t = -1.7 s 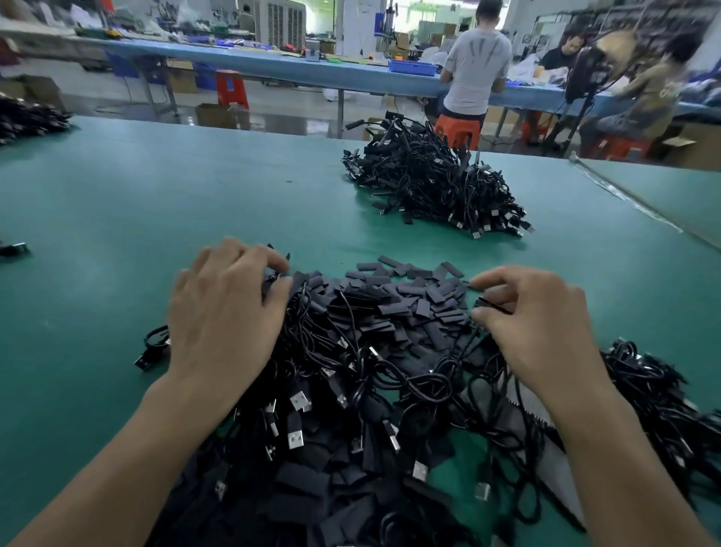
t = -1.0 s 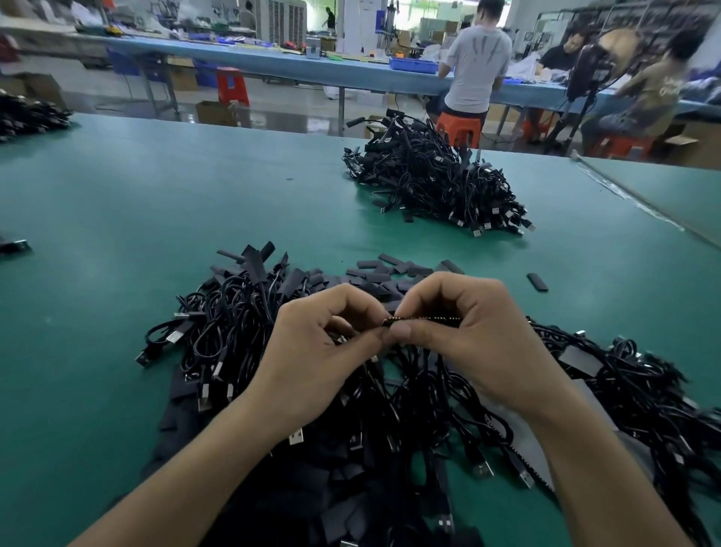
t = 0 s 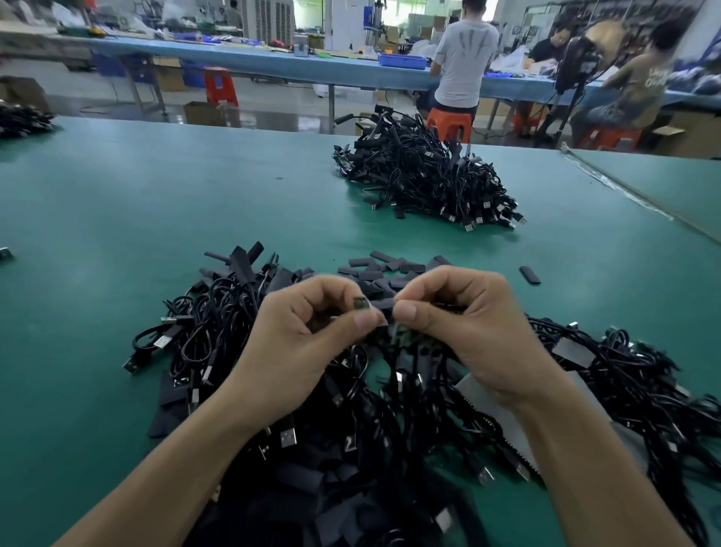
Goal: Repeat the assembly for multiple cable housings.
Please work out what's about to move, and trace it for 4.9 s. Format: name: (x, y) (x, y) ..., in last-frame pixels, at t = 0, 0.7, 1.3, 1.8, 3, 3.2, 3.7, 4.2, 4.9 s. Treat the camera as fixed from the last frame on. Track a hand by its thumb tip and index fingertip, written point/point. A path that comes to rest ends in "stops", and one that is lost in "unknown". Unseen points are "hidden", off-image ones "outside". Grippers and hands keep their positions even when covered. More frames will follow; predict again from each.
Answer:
green circuit board strip with black cables: (419, 339) (513, 334) stops
black USB cable with small circuit board: (360, 305) (344, 270) (335, 265) (335, 266) (338, 270) (343, 273) (342, 271) (360, 292) (365, 306)
flat black housing sleeve: hidden hidden hidden hidden (398, 322) (373, 319) (370, 318) (413, 287) (404, 301)
left hand: (374, 317)/(371, 314) (337, 283)/(356, 278) (332, 288)/(347, 276) (333, 290)/(348, 278) (336, 293)/(347, 289) (345, 297)/(354, 292) (344, 295)/(357, 292) (341, 300)/(360, 279) (341, 302)/(369, 298)
right hand: (391, 316)/(401, 308) (417, 316)/(403, 302) (408, 334)/(401, 317) (379, 346)/(366, 296) (409, 304)/(406, 322) (387, 310)/(375, 316) (351, 335)/(350, 300) (402, 304)/(400, 276) (394, 321)/(390, 291)

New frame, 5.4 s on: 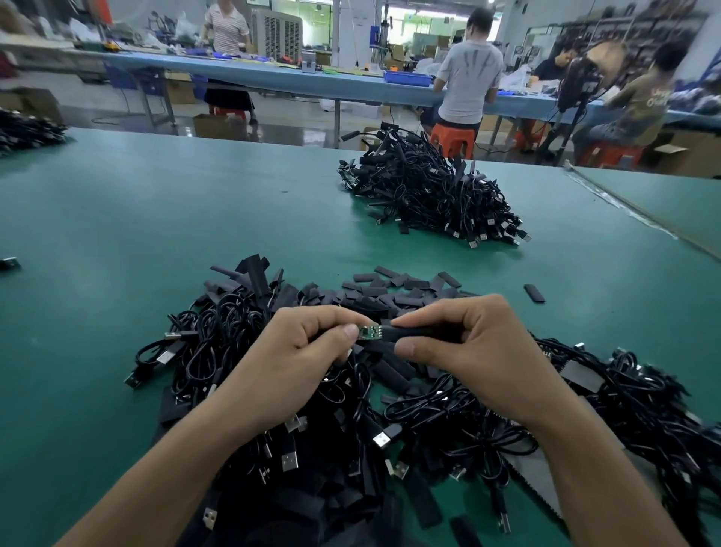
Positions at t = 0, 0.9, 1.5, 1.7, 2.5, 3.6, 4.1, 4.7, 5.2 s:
green circuit board strip with black cables: (523, 362) (523, 362) (523, 362) (523, 362) (523, 362) (480, 306) (413, 323) (411, 333) (408, 337)
black USB cable with small circuit board: (370, 333) (363, 339) (363, 340) (362, 345) (347, 323) hidden hidden hidden hidden
flat black housing sleeve: (412, 333) (395, 337) (396, 340) (391, 345) (365, 314) hidden hidden hidden hidden
left hand: (349, 325)/(380, 329) (357, 338)/(357, 325) (352, 342)/(357, 323) (357, 345)/(367, 324) (342, 323)/(346, 300) (307, 309)/(299, 299) (392, 340)/(371, 335) (381, 357)/(372, 342) (380, 361)/(370, 357)
right hand: (394, 348)/(390, 324) (377, 354)/(375, 320) (378, 351)/(374, 322) (373, 353)/(366, 328) (371, 336)/(377, 287) (458, 315)/(455, 289) (374, 330)/(385, 320) (381, 341)/(387, 340) (375, 341)/(384, 339)

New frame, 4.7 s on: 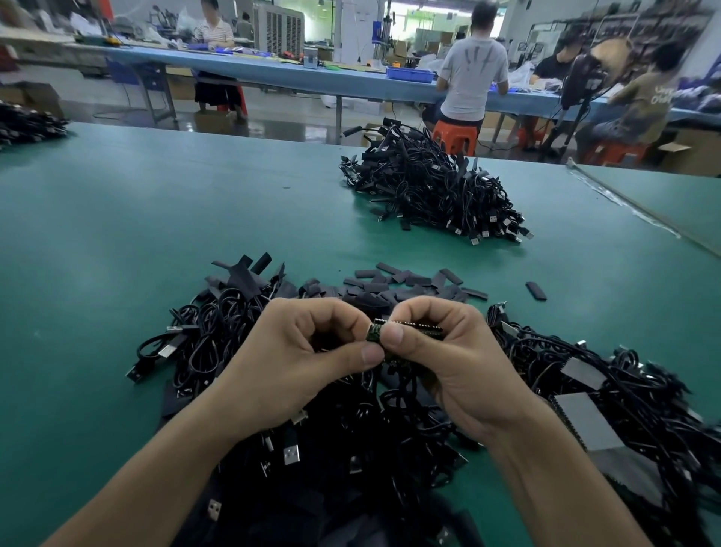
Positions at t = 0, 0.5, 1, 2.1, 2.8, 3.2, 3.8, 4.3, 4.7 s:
green circuit board strip with black cables: (413, 329) (411, 333) (411, 334) (507, 336) stops
black USB cable with small circuit board: hidden hidden (372, 335) (337, 272) (342, 303) (347, 301) (343, 281) (359, 311) (365, 331)
flat black housing sleeve: hidden hidden hidden hidden hidden (366, 335) (372, 329) (401, 317) (398, 331)
left hand: (383, 353)/(374, 339) (382, 358)/(372, 353) (380, 361)/(370, 356) (324, 281)/(340, 283) (331, 311)/(342, 299) (354, 315)/(349, 298) (333, 278)/(351, 312) (347, 310)/(364, 299) (355, 320)/(375, 319)
right hand: (384, 337)/(389, 337) (377, 337)/(386, 336) (374, 340)/(386, 337) (399, 344)/(399, 312) (393, 350)/(395, 348) (372, 339)/(369, 333) (358, 336)/(351, 305) (388, 331)/(381, 306) (385, 341)/(373, 317)

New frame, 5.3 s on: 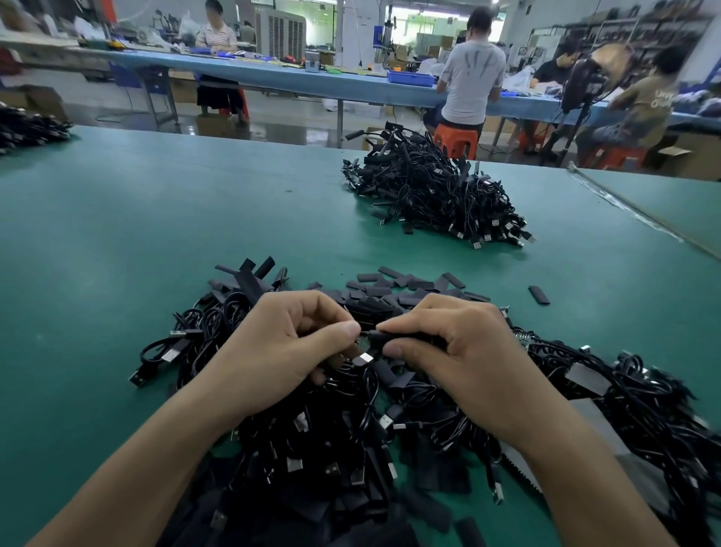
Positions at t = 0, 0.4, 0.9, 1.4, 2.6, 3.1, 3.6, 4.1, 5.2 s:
green circuit board strip with black cables: (516, 342) (516, 342) (516, 342) (516, 342) (516, 342) (497, 342) (410, 306) (395, 312) (543, 310)
flat black housing sleeve: (399, 339) (391, 336) (396, 331) (383, 339) (379, 309) hidden hidden hidden hidden
left hand: (363, 326)/(362, 332) (358, 343)/(356, 333) (359, 324)/(352, 332) (353, 339)/(359, 322) (354, 333)/(352, 316) (287, 290)/(278, 296) (391, 331)/(378, 309) (390, 338)/(375, 339) (269, 233)/(279, 239)
right hand: (385, 346)/(372, 324) (381, 342)/(369, 309) (389, 334)/(374, 308) (379, 338)/(363, 324) (393, 304)/(394, 287) (485, 340)/(502, 330) (409, 309)/(418, 297) (386, 319)/(384, 318) (519, 308)/(511, 295)

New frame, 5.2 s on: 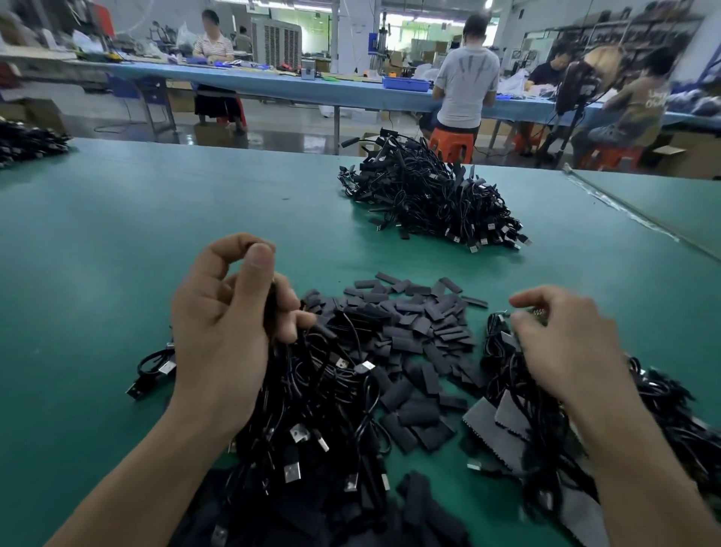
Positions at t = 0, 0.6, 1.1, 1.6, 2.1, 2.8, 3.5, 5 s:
black USB cable with small circuit board: (270, 293) (370, 314) (367, 311) (313, 286) (350, 299) (361, 344) (353, 358) (363, 338)
flat black housing sleeve: hidden hidden (389, 327) (374, 339) (415, 313) (402, 339) (383, 357) (404, 341)
left hand: (262, 245)/(272, 251) (373, 330)/(367, 300) (346, 323)/(365, 303) (353, 324)/(353, 308) (345, 315)/(355, 338) (345, 340)/(327, 378) (351, 346)/(342, 388) (361, 343)/(359, 326)
right hand: (514, 313)/(507, 299) (426, 356)/(428, 348) (405, 329)/(396, 321) (357, 358)/(357, 323) (398, 328)/(404, 309) (394, 359)/(387, 331) (371, 376)/(361, 340) (376, 361)/(377, 325)

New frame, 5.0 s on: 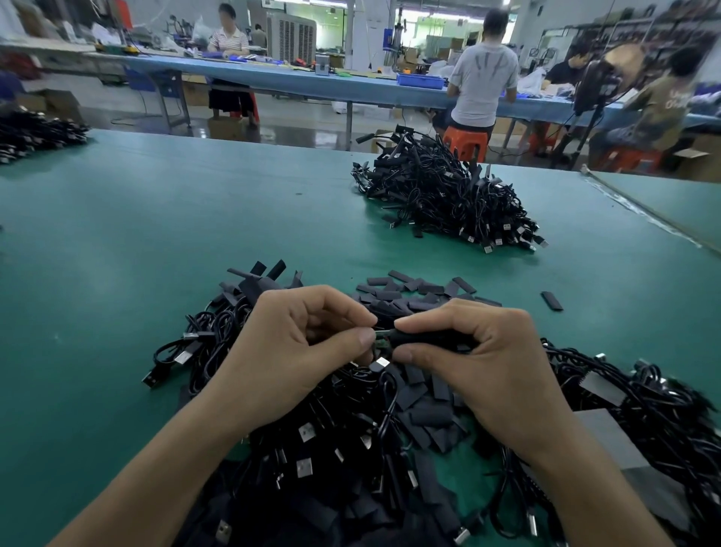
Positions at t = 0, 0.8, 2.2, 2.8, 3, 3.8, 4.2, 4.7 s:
green circuit board strip with black cables: hidden hidden hidden (463, 369) (465, 355) (392, 325) (395, 332) (405, 326)
flat black housing sleeve: (422, 339) (408, 352) (395, 313) hidden hidden hidden hidden hidden
left hand: (379, 340)/(377, 323) (370, 351)/(371, 331) (394, 339)/(373, 340) (338, 319)/(320, 326) (337, 320)/(325, 321) (404, 347)/(388, 332) (419, 366)/(394, 349) (416, 352)/(394, 345)
right hand: (393, 359)/(394, 323) (382, 366)/(381, 332) (408, 300)/(421, 298) (446, 370)/(462, 343) (452, 353)/(457, 319) (400, 318)/(407, 331) (407, 320)/(399, 338) (402, 308)/(401, 327)

